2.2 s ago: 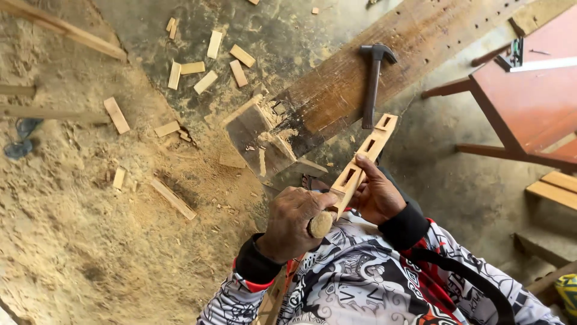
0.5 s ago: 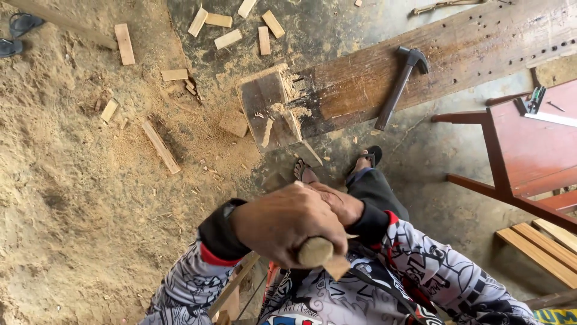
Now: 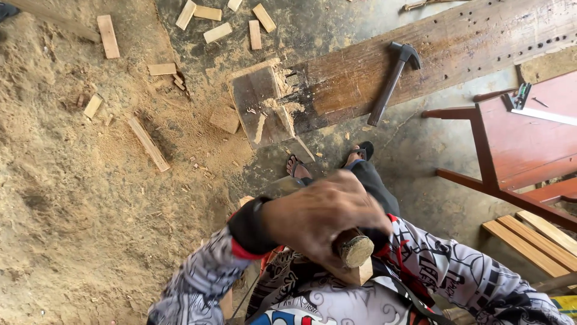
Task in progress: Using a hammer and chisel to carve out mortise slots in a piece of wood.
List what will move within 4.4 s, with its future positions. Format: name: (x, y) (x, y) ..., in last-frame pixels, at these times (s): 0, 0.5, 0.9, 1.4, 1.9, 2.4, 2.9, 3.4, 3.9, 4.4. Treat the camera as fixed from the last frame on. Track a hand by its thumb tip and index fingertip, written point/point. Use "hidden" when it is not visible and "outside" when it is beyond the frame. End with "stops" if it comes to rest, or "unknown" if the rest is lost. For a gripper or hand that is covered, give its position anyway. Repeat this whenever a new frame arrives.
mortised wooden rail: (360, 272) (306, 237) (328, 183) (332, 157) (337, 143) (339, 143) stops
wooden-handled chisel: (352, 246) (334, 210) (397, 176) (402, 154) (373, 149) (377, 150) (381, 144) (378, 147) (372, 150) (372, 153)
left hand: (353, 286)/(384, 233) (313, 270)/(314, 224) (328, 199)/(321, 182) (350, 150)/(327, 154) (354, 143)/(332, 138) (354, 144)/(332, 142) (352, 146)/(333, 142) (350, 150)/(332, 144) (351, 148)/(333, 142) (353, 146)/(334, 143)
right hand: (314, 203)/(304, 200) (322, 187)/(312, 194) (404, 147)/(390, 153) (392, 144)/(391, 137) (365, 142)/(370, 134) (368, 138)/(366, 141) (369, 130)/(368, 137) (366, 128)/(365, 138) (362, 134)/(362, 140) (366, 136)/(364, 141)

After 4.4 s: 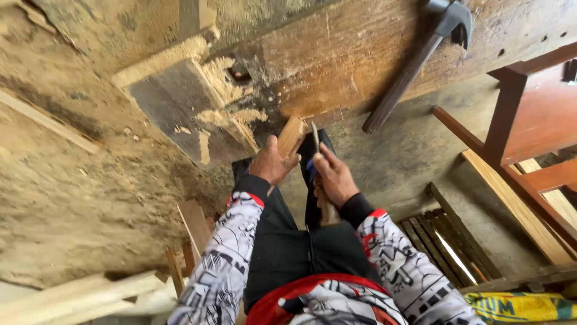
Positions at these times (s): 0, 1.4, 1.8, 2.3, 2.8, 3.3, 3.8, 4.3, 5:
mortised wooden rail: (285, 147) (284, 140) (284, 136) (284, 136) stops
wooden-handled chisel: (322, 176) (315, 165) (332, 167) (324, 167) (303, 163) (325, 164) (312, 162) (316, 156) (336, 158)
right hand: (315, 156)/(315, 144) (312, 146)/(312, 136) (317, 151)/(318, 137) (310, 145)/(316, 134) (298, 141)/(304, 131) (314, 146)/(317, 134) (305, 139)/(311, 129) (312, 137)/(311, 130) (320, 146)/(320, 134)

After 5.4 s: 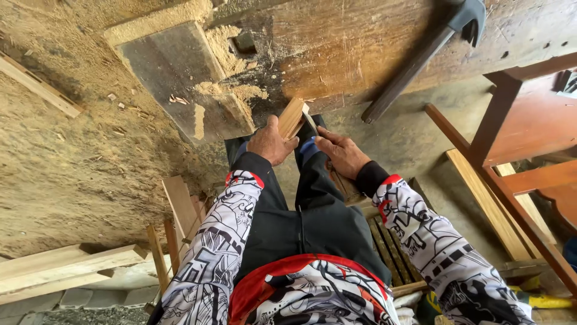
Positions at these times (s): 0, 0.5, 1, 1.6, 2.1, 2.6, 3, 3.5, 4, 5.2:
mortised wooden rail: (287, 125) (285, 126) (285, 126) (286, 121) (283, 124) (284, 122) (266, 169) (106, 321) (149, 303) (161, 311)
wooden-handled chisel: (329, 155) (318, 156) (304, 149) (323, 152) (307, 155) (300, 151) (335, 183) (385, 187) (371, 60) (276, 42)
left hand: (298, 142)/(275, 125) (297, 140)/(274, 125) (296, 141)/(273, 126) (296, 139)/(274, 123) (294, 140)/(272, 126) (292, 137)/(272, 125) (276, 199)/(263, 161) outside/(114, 301) (158, 323)/(149, 287) (160, 314)/(156, 305)
right hand: (318, 141)/(318, 127) (307, 137)/(312, 126) (303, 126)/(305, 120) (314, 135)/(315, 123) (299, 133)/(305, 124) (297, 126)/(300, 119) (336, 152)/(334, 159) (376, 183)/(377, 185) (350, 92)/(367, 75) (220, 74)/(219, 15)

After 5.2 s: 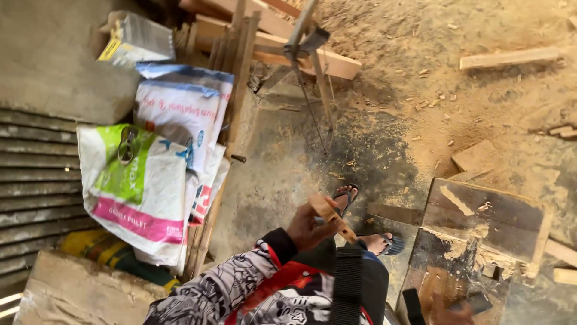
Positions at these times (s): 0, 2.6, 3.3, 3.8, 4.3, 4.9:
wooden-handled chisel: (415, 310) (482, 322) stops
mortised wooden rail: (510, 58) (510, 58) (510, 58) (510, 58) (510, 92) outside
right hand: (431, 301)/(445, 300) (433, 313)/(430, 312) (493, 238)/(513, 263) unknown

